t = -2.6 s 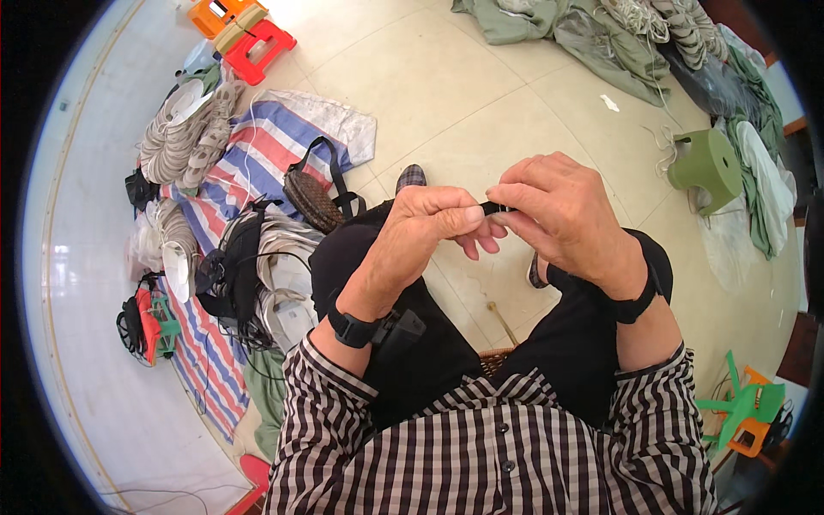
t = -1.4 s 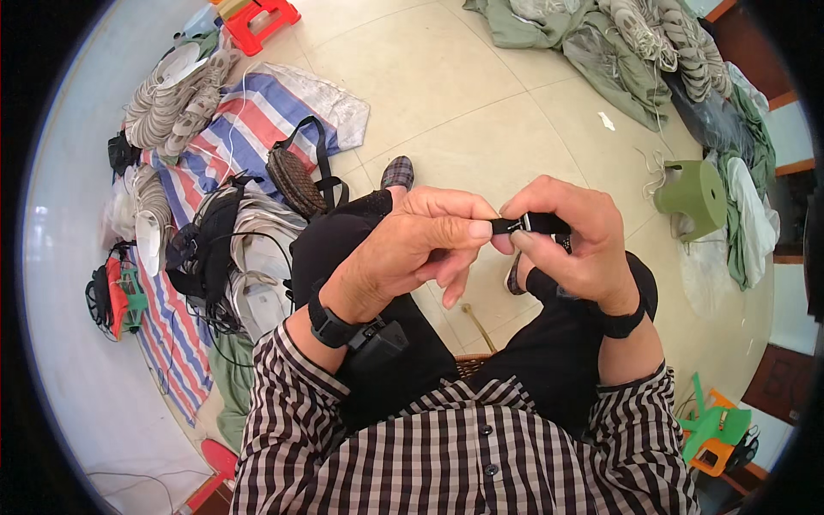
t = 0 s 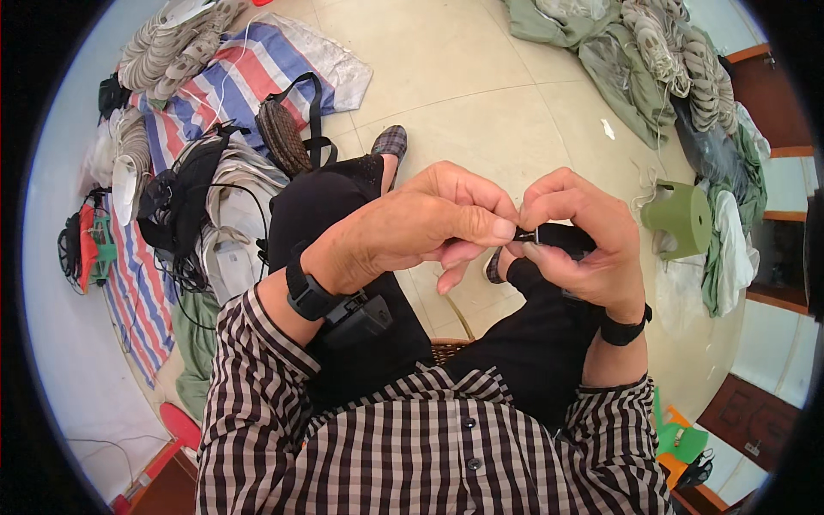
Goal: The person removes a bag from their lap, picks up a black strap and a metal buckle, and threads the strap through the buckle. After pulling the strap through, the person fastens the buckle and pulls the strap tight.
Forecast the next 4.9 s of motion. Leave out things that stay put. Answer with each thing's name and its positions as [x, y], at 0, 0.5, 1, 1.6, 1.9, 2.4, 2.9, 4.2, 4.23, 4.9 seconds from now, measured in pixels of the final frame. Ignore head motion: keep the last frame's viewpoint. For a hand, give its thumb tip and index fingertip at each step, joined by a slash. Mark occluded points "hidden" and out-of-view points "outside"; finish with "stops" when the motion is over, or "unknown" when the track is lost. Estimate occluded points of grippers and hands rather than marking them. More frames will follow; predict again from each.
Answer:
black strap with metal buckle: [528, 236] [534, 233] [528, 221] [518, 216] [521, 222] [528, 249] [518, 232] [513, 237] [514, 238] [516, 228]
left hand: [512, 220]/[511, 247] [517, 224]/[514, 256] [514, 213]/[513, 237] [505, 212]/[503, 236] [502, 210]/[509, 234] [510, 238]/[505, 264] [503, 232]/[499, 256] [502, 240]/[499, 252] [505, 240]/[498, 252] [509, 228]/[495, 247]
right hand: [530, 241]/[529, 217] [539, 242]/[540, 222] [536, 225]/[534, 204] [532, 225]/[528, 207] [518, 234]/[522, 206] [532, 260]/[527, 236] [529, 243]/[525, 225] [524, 246]/[522, 215] [524, 246]/[522, 216] [528, 237]/[528, 210]

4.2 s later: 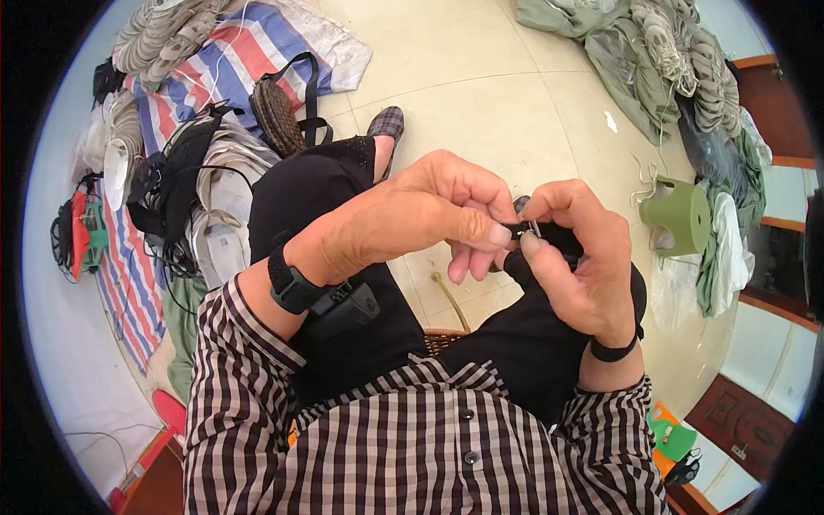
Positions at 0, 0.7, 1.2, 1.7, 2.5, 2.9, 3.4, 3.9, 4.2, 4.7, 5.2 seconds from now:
black strap with metal buckle: [525, 229] [528, 219] [518, 219] [517, 227] [505, 216] [504, 209] [499, 173] [499, 171] [523, 145] [509, 158] [513, 155]
left hand: [517, 231]/[508, 244] [521, 218]/[505, 238] [511, 221]/[504, 238] [504, 221]/[502, 242] [493, 212]/[488, 225] [497, 209]/[493, 228] [491, 161]/[487, 182] [486, 155]/[483, 177] [493, 129]/[503, 135] [505, 157]/[505, 163] [505, 147]/[511, 155]
right hand: [535, 238]/[535, 206] [538, 228]/[541, 200] [537, 229]/[529, 208] [522, 233]/[516, 212] [516, 219]/[518, 215] [512, 211]/[516, 206] [520, 193]/[516, 171] [507, 185]/[514, 174] [540, 140]/[534, 141] [523, 157]/[526, 150] [539, 154]/[537, 140]

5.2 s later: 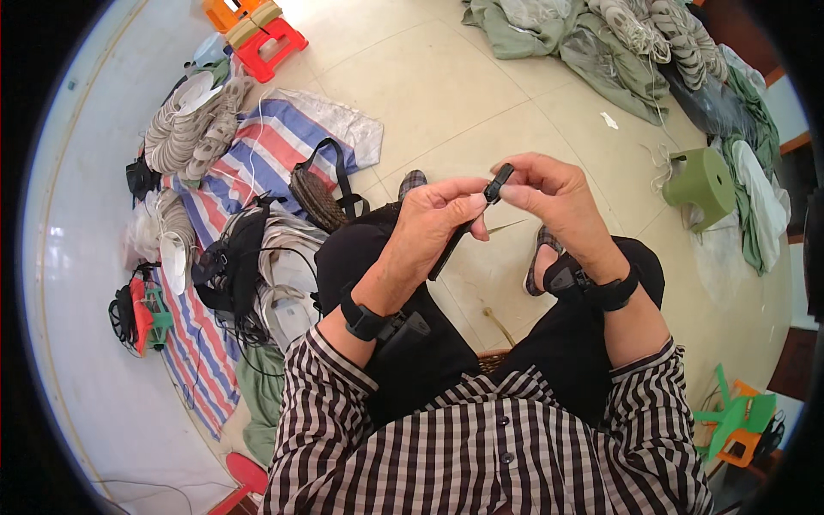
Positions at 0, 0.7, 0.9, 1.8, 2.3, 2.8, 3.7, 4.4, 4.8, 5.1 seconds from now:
black strap with metal buckle: [488, 198] [488, 201] [481, 191] [484, 186] [485, 188] [490, 200] [496, 203] [488, 198] [515, 187] [504, 257]
left hand: [479, 194]/[488, 197] [488, 201]/[495, 203] [485, 197]/[490, 194] [476, 203]/[475, 202] [488, 210]/[483, 210] [495, 212]/[489, 213] [493, 214]/[502, 206] [487, 203]/[487, 199] [504, 204]/[507, 209] [514, 207]/[516, 216]
right hand: [505, 191]/[503, 180] [505, 181]/[499, 174] [505, 179]/[496, 173] [500, 190]/[497, 194] [497, 184]/[492, 179] [497, 172]/[484, 193] [507, 177]/[504, 182] [497, 183]/[492, 190] [520, 185]/[522, 185] [538, 161]/[537, 164]

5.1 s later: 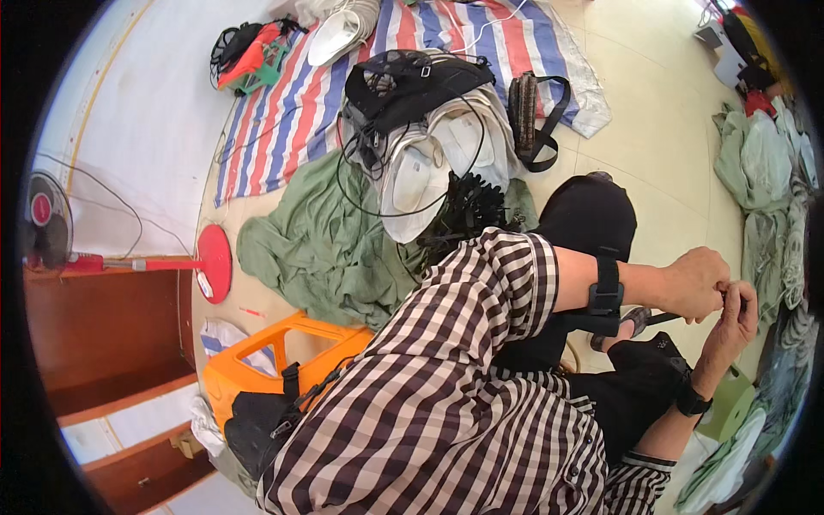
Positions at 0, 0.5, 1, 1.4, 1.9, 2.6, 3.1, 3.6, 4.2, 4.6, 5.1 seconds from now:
black strap with metal buckle: [667, 317] [502, 206] [430, 169] [425, 184] hidden hidden hidden hidden hidden hidden hidden
left hand: [714, 300]/[707, 305] [529, 191]/[534, 185] [428, 178]/[429, 179] [427, 181]/[427, 182] [552, 171]/[558, 169] [688, 236]/[680, 227] [686, 225]/[677, 216] [688, 226]/[678, 216] [686, 261]/[680, 253] [683, 259]/[678, 251] [677, 220]/[671, 210]
right hand: [734, 288]/[731, 289] [728, 307]/[724, 292] [717, 322]/[713, 312] [731, 395]/[732, 384] [580, 485]/[579, 483] outside [539, 467]/[540, 465] [542, 445]/[539, 446] [549, 427]/[548, 428] [515, 461]/[513, 463] [530, 500]/[535, 500]

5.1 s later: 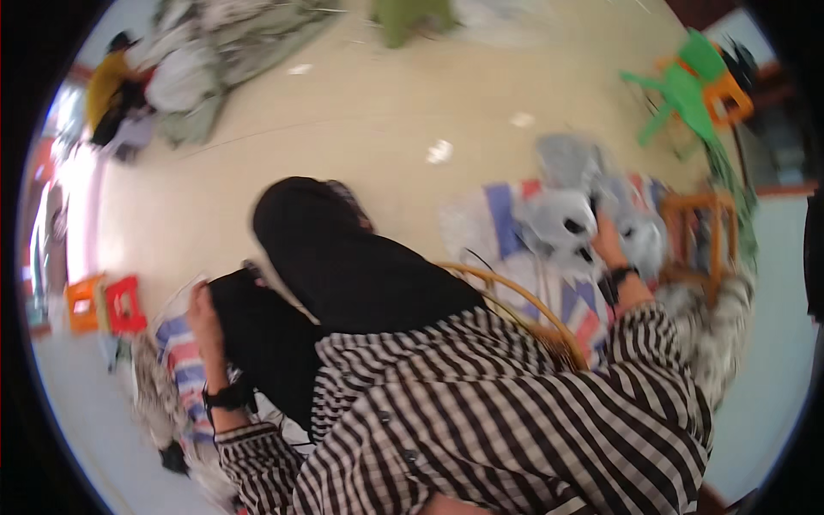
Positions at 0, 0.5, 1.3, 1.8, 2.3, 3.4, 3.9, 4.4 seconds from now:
bunch of black straps: hidden [571, 153] [189, 334] [196, 368] [184, 364] [342, 331] [338, 338] [340, 337]
left hand: [202, 288]/[205, 282] [213, 297]/[206, 283] [210, 360]/[208, 331] [206, 372]/[212, 357] [201, 356]/[200, 339] [335, 339]/[342, 340] [331, 349]/[338, 349] [333, 350]/[340, 348]
right hand: [594, 224]/[595, 215] [571, 145]/[562, 152] [198, 350]/[208, 347] [175, 329]/[195, 345] [186, 349]/[207, 350] [197, 236]/[203, 231] [201, 244]/[205, 239] [203, 248]/[207, 243]

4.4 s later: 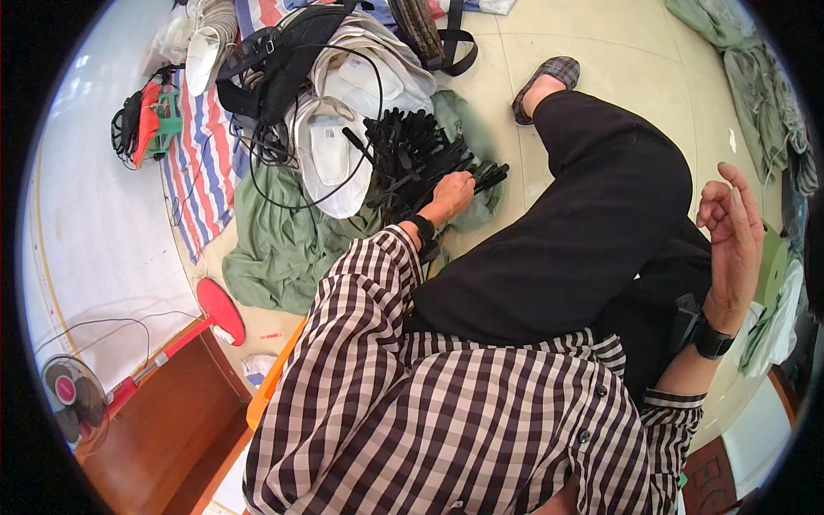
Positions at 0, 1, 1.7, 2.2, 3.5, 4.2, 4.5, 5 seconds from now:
bunch of black straps: [482, 182] [460, 196] [483, 185] [491, 181] [466, 185] [466, 185] [466, 185] hidden
single black strap: hidden [704, 243] [714, 270] [714, 260] [717, 272] [718, 270] [712, 252] [717, 214]
small metal buckle: hidden hidden hidden hidden hidden hidden [492, 122] [613, 127]
left hand: [470, 180]/[469, 184] [661, 260]/[649, 262] [552, 202]/[555, 203] [476, 194]/[475, 189] [471, 132]/[468, 128] [469, 128]/[468, 130] [484, 123]/[481, 123] [608, 123]/[618, 115]
right hand: [732, 193]/[717, 164] [716, 241]/[693, 211] [758, 239]/[736, 248] [759, 225]/[743, 235] [758, 238]/[740, 239] [759, 235]/[742, 244] [749, 224]/[730, 224] [750, 209]/[739, 196]

